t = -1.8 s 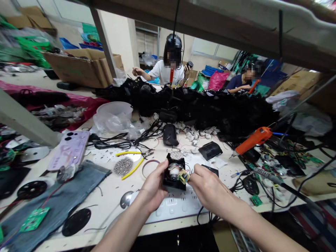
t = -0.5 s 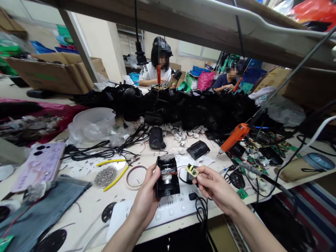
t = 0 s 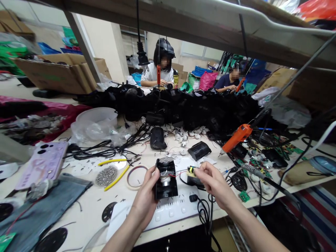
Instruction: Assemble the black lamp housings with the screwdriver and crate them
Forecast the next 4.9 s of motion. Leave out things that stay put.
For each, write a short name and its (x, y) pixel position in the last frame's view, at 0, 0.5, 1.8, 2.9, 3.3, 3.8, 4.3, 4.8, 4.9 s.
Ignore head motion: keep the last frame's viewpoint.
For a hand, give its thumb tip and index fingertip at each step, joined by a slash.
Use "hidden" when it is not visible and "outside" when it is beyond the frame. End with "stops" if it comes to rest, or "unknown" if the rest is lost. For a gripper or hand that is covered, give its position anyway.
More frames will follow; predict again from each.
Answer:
black lamp housing with lens and wiring: (166, 178) (169, 179) (173, 184) (165, 180) (164, 179) (158, 175) (155, 177) stops
small circuit board with yellow parts: (192, 172) (186, 175) (175, 198) (168, 193) (167, 192) hidden hidden hidden hidden
black power cord: (204, 211) (205, 226) hidden hidden hidden (177, 192) (204, 206) stops
left hand: (161, 168)/(162, 166) (164, 168)/(166, 169) (167, 173)/(169, 174) (164, 195)/(160, 168) (165, 196)/(159, 167) (161, 187)/(153, 166) (160, 189)/(146, 166) stops
right hand: (195, 169)/(202, 175) (190, 183)/(195, 187) (187, 198)/(176, 198) (183, 191)/(179, 185) (182, 187)/(177, 189) (178, 194)/(176, 185) (177, 189)/(170, 192) (173, 189)/(167, 194) (173, 190)/(167, 194)

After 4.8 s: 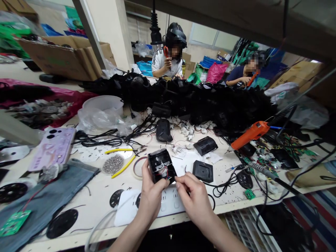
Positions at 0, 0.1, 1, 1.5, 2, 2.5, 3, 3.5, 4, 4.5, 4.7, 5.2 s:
black lamp housing with lens and wiring: (162, 167) (162, 168) (168, 165) (170, 165) (170, 165) (170, 166) (168, 170) (170, 174) (169, 178) (171, 179) stops
curved black housing cover with bracket: (205, 146) (205, 146) (205, 146) (205, 146) (205, 146) (205, 146) (202, 145) (202, 141) (177, 167) (178, 170) stops
black power cord: (211, 202) (212, 202) (213, 203) (192, 210) (211, 203) (199, 216) (205, 208) (206, 208) stops
left hand: (167, 180)/(154, 157) (167, 179)/(154, 157) (170, 178)/(166, 158) (172, 178)/(167, 158) (172, 179)/(169, 162) (170, 175)/(170, 162) (161, 159)/(169, 158) (163, 162)/(173, 164) (166, 161)/(180, 165) (168, 161)/(181, 167) (167, 161)/(181, 166) (168, 162)/(183, 169)
right hand: (179, 182)/(174, 186) (180, 182)/(173, 186) (184, 186)/(179, 178) (184, 182)/(177, 176) (184, 187)/(175, 179) (197, 170)/(194, 156) (199, 147)/(207, 137) (197, 148)/(203, 132) (181, 186)/(175, 154) (182, 190)/(175, 157) (182, 189)/(176, 158) (184, 187)/(179, 158)

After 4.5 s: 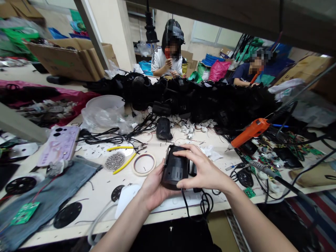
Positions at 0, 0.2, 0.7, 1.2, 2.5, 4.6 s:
black lamp housing with lens and wiring: (169, 176) (168, 176) (171, 177) (173, 178) (171, 176) outside
curved black housing cover with bracket: (176, 167) (175, 167) (177, 168) (179, 169) (179, 168) outside
black power cord: (205, 204) (205, 204) (205, 204) (206, 204) (205, 205) (221, 245)
left hand: (167, 158)/(180, 164) (166, 158)/(179, 164) (167, 159)/(182, 166) (168, 161)/(184, 167) (168, 158)/(182, 163) (193, 242)/(202, 248)
right hand: (179, 186)/(173, 154) (179, 185)/(174, 155) (181, 183)/(177, 155) (183, 188)/(179, 157) (181, 190)/(178, 159) (214, 193)/(211, 192)

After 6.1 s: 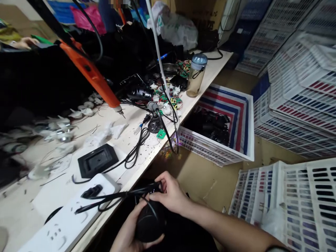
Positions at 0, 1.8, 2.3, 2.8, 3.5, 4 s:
black lamp housing with lens and wiring: (150, 218) (160, 194) stops
curved black housing cover with bracket: (152, 212) (162, 190) stops
black power cord: (116, 197) hidden (121, 192) (121, 193) stops
right hand: (151, 198)/(155, 183) (165, 176)/(163, 165) stops

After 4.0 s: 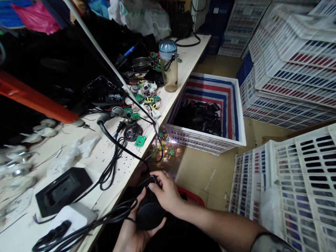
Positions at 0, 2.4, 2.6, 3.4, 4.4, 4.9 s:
black lamp housing with lens and wiring: (149, 208) hidden hidden outside outside outside
curved black housing cover with bracket: (150, 202) hidden hidden outside hidden hidden
black power cord: (102, 221) outside outside outside outside outside
right hand: (153, 186)/(150, 175) (98, 243)/(94, 250) outside unknown

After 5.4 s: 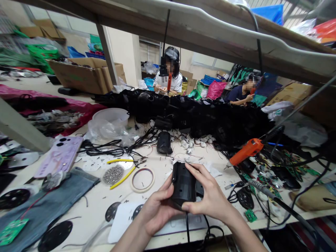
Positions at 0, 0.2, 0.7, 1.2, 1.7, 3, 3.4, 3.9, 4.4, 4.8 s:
black lamp housing with lens and wiring: (178, 193) (179, 191) (177, 184) (176, 186) (178, 187) (176, 192) (175, 194) (173, 202) (160, 202) (163, 198)
curved black housing cover with bracket: (184, 185) (185, 182) (205, 173) (202, 175) (201, 176) (196, 172) stops
small circuit board with yellow parts: hidden hidden (174, 198) (176, 191) (177, 190) (172, 210) (172, 214) (170, 222) (157, 223) (159, 216)
black power cord: (207, 233) (207, 233) (205, 232) (205, 234) (207, 237) (180, 229) (180, 232) (177, 236) (198, 238) (202, 240)
left hand: (174, 185)/(176, 170) (172, 184)/(175, 169) (168, 182)/(173, 173) (167, 175)/(180, 178) (169, 175)/(181, 178) (177, 183)/(173, 172) (177, 187)/(174, 175) (175, 191)/(175, 182) (162, 190)/(158, 180) (167, 184)/(161, 177)
right hand: (186, 205)/(185, 164) (186, 204)/(187, 162) (214, 175)/(206, 155) (199, 178)/(207, 158) (196, 183)/(199, 163) (187, 193)/(185, 198) (185, 197)/(183, 202) (185, 198)/(183, 203) (206, 156)/(206, 160) (222, 171)/(218, 169)

